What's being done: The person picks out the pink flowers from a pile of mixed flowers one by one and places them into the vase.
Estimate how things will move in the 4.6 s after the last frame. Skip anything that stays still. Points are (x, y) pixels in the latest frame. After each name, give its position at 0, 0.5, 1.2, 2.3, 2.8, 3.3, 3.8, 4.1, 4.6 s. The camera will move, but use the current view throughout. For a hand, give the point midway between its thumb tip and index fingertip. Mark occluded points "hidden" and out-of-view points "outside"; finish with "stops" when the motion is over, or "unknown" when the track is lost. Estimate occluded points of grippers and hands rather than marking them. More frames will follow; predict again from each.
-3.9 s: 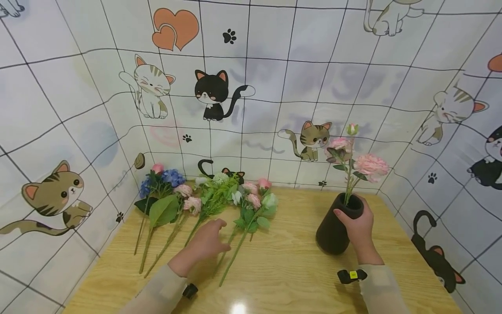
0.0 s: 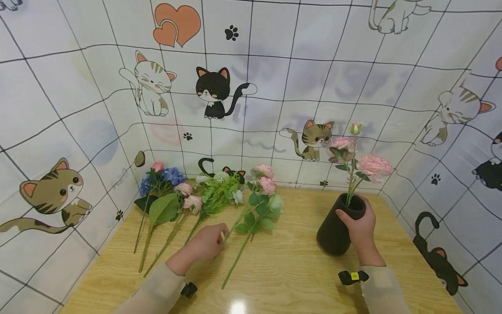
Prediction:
pink peony stem with two blooms: (253, 203) (260, 199) (271, 186) (286, 172) (292, 174) stops
left hand: (230, 243) (235, 240) (249, 230) (268, 219) (277, 224) stops
right hand: (348, 203) (348, 202) (348, 203) (348, 203) (348, 203) (347, 204) (349, 203) (359, 203) (365, 207)

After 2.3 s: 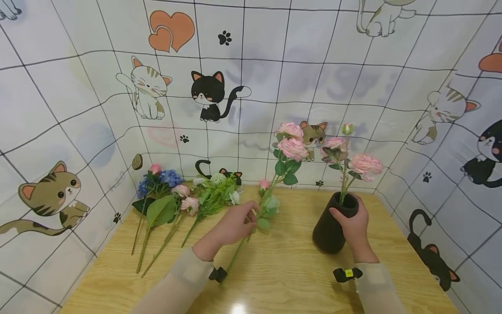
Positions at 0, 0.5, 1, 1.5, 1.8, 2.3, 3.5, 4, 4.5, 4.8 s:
left hand: (263, 218) (271, 223) (273, 224) (272, 224) (272, 224) (272, 224) (267, 221) (267, 221) (270, 223) (271, 224)
right hand: (341, 201) (342, 202) (341, 202) (343, 202) (352, 201) (357, 205) (313, 194) (303, 194) (292, 198) (288, 199)

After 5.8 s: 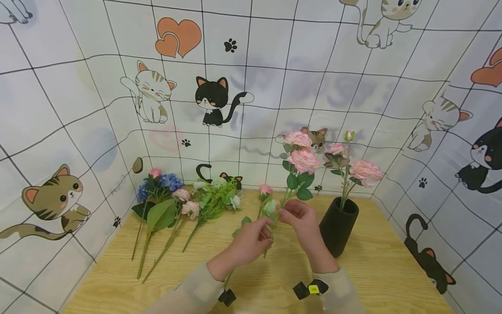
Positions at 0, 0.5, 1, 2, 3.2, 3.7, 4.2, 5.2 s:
pink peony stem with two blooms: (293, 184) (294, 185) (297, 186) (300, 183) (326, 175) (335, 174) (346, 176) (383, 175)
left hand: (278, 233) (279, 235) (279, 235) (283, 233) (299, 246) (310, 246) (307, 240) (316, 236)
right hand: (283, 211) (282, 210) (284, 209) (289, 207) (310, 198) (319, 196) (328, 193) (355, 187)

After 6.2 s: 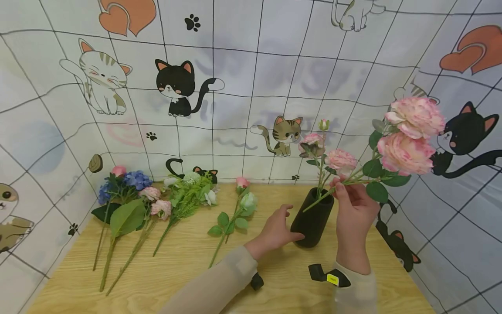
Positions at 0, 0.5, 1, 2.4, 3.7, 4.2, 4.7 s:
pink peony stem with two blooms: (372, 170) (378, 170) (393, 174) (395, 176) (345, 169) (344, 177) (339, 173)
left hand: (302, 221) (311, 218) (316, 218) stops
right hand: (342, 179) (348, 179) (356, 179) (361, 177) (335, 184) (340, 183) (354, 176)

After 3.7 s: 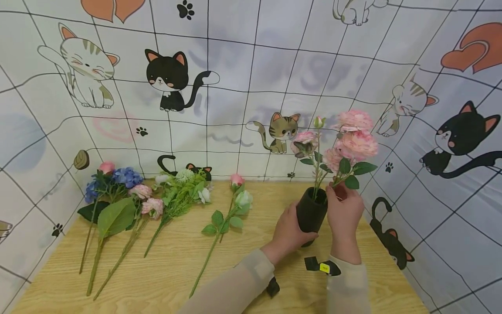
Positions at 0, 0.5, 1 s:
right hand: (333, 183) (338, 182) (353, 175)

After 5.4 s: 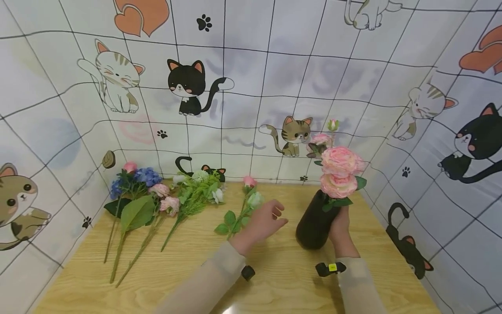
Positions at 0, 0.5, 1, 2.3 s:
left hand: (289, 215) (268, 195) (256, 187) (235, 195)

